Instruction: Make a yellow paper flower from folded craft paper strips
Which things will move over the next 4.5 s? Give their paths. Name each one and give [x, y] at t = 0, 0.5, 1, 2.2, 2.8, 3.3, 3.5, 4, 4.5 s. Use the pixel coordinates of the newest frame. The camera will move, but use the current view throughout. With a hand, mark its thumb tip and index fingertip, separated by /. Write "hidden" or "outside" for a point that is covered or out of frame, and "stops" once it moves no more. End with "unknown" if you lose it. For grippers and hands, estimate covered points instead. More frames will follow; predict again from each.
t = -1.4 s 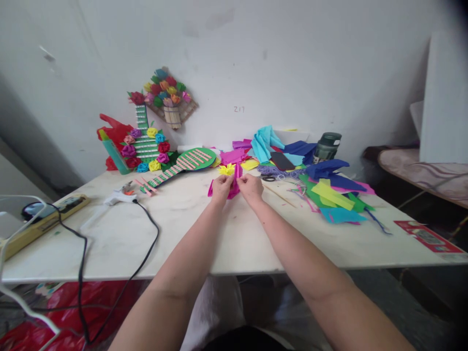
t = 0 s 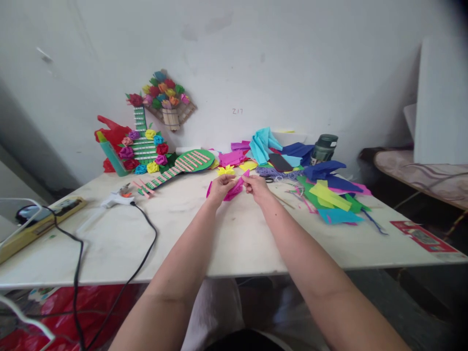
magenta paper strip: [242, 179] [242, 178] [244, 180] [240, 181] [238, 181] [240, 176] [243, 176] [249, 190] [252, 194]
left hand: [238, 181]/[236, 178] [238, 181]/[236, 187] [241, 183]/[237, 189] [237, 181]/[231, 187] [234, 180]/[227, 188] [233, 177]/[229, 185] [229, 174]/[228, 182] [218, 182]/[218, 183] [224, 188]/[221, 191]
right hand: [241, 176]/[247, 180] [240, 175]/[244, 180] [240, 176]/[244, 182] [246, 174]/[250, 180] [244, 173]/[246, 180] [236, 177]/[236, 180] [242, 177]/[243, 179] [248, 189]/[251, 190] [252, 189]/[254, 185]

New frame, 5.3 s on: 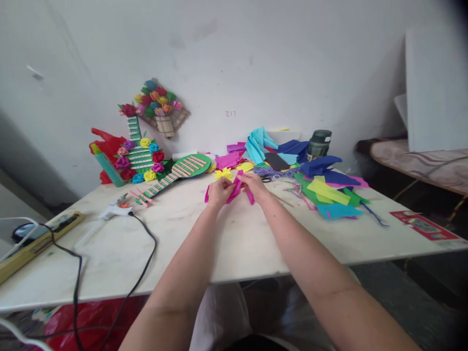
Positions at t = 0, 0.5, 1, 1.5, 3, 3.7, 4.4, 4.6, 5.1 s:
magenta paper strip: [237, 182] [241, 183] [237, 182] [218, 175] [227, 185] [227, 188] [228, 189] [232, 189] [230, 184]
magenta paper strip: [233, 196] [233, 196] [233, 196] [233, 196] [233, 192] [232, 193] [233, 195] [234, 192] [231, 185]
left hand: [235, 184]/[231, 185] [238, 187]/[235, 188] [236, 185]/[231, 184] [218, 177]/[214, 175] [228, 192]/[229, 188] [223, 183]/[228, 185] [229, 192]/[228, 190] [228, 191]/[226, 189] [224, 187]/[223, 184]
right hand: [237, 175]/[238, 180] [242, 183]/[240, 181] [237, 183]/[239, 180] [236, 186]/[233, 184] [234, 186]/[234, 186] [234, 190]/[235, 189] [232, 191]/[232, 186] [240, 174]/[235, 181] [239, 177]/[239, 179]

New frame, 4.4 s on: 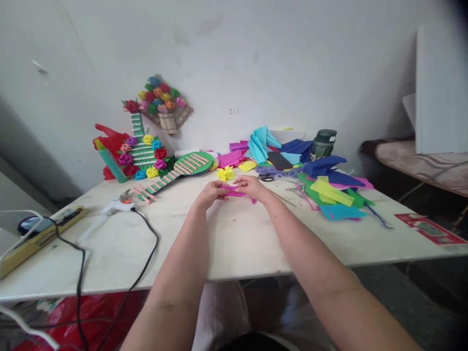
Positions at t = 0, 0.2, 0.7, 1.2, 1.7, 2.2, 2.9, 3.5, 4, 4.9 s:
magenta paper strip: [230, 187] [234, 187] [232, 182] [231, 184] [231, 179] [232, 175] [233, 177] [229, 174] [231, 177] [234, 181]
magenta paper strip: [235, 193] [237, 190] [233, 183] [233, 186] [234, 181] [234, 177] [235, 179] [231, 178] [232, 179] hidden
left hand: [231, 191]/[230, 188] [230, 189]/[228, 187] [226, 185]/[225, 182] [229, 186]/[228, 180] [227, 180]/[226, 177] [227, 179]/[228, 176] [229, 179]/[231, 177] [222, 175]/[220, 172] [227, 181]/[229, 176] [232, 181]/[235, 181]
right hand: [234, 189]/[234, 184] [242, 173]/[237, 180] [241, 176]/[241, 178] [238, 183]/[241, 179] [243, 178]/[239, 177] [232, 184]/[231, 183] [236, 182]/[235, 184] stops

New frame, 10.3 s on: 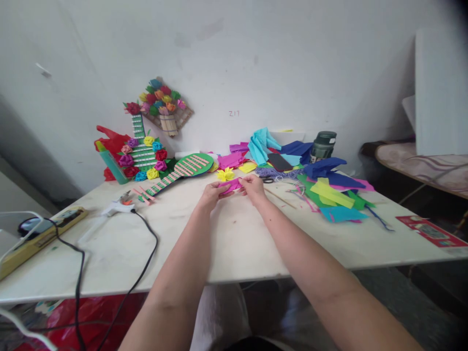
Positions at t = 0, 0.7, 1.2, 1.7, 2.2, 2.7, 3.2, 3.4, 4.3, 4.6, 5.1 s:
right hand: [238, 179]/[242, 181] [238, 178]/[242, 178] [236, 188]/[239, 186] [236, 186]/[236, 183] [239, 186]/[236, 182] [240, 179]/[237, 183] [236, 188]/[235, 186] [236, 188]/[234, 184] [242, 177]/[244, 183] [251, 182]/[257, 186] [251, 194]/[254, 193]

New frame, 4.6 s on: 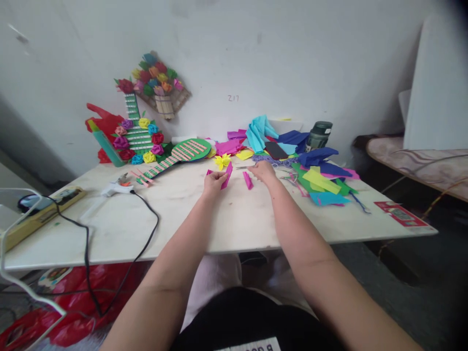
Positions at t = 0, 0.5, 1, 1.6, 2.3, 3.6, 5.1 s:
magenta paper strip: [248, 180] [247, 181] [238, 173] [232, 172] [224, 177] [225, 178] [229, 177]
right hand: [248, 168]/[253, 172] [247, 180]/[250, 178] [238, 171]/[241, 173] [233, 171]/[238, 172] [225, 174]/[231, 176] [228, 176]/[231, 177] [228, 171]/[234, 176]

